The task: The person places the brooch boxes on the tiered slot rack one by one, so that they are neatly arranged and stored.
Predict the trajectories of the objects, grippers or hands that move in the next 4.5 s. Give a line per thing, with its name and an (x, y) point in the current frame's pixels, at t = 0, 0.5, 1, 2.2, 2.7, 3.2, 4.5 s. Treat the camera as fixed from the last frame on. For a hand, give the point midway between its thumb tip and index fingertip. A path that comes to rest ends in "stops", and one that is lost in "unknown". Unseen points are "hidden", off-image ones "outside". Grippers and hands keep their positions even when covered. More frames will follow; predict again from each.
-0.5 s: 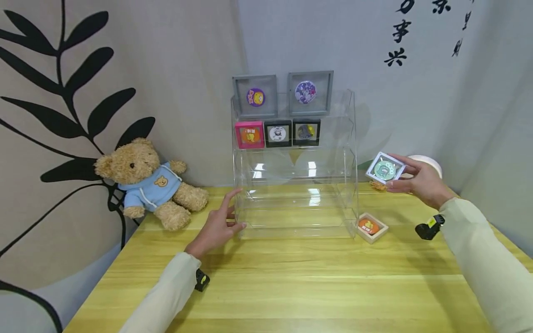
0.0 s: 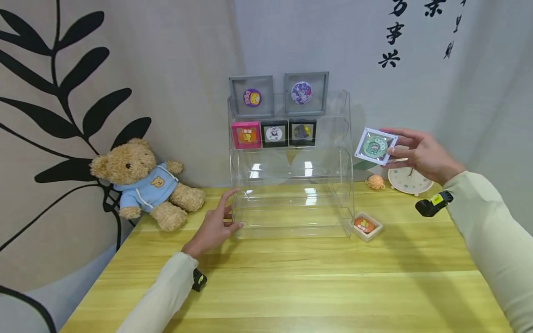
white box with green brooch: (376, 146) (340, 140) (297, 145) (252, 165) stops
cream box with orange brooch: (364, 226) (364, 226) (364, 226) (364, 226) (364, 226) (364, 226) (370, 217)
right hand: (377, 142) (346, 136) (301, 142) (254, 159) (263, 159) (326, 192) (360, 219)

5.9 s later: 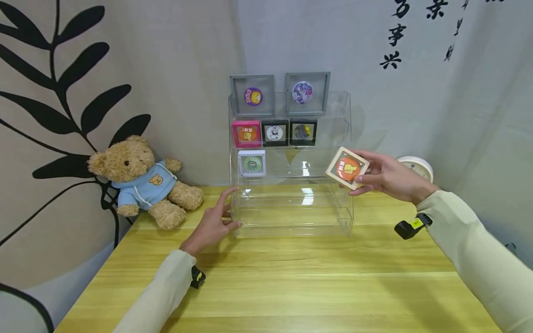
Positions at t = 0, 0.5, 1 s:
cream box with orange brooch: (347, 168) (320, 156) (295, 151)
right hand: (345, 165) (321, 152) (296, 149)

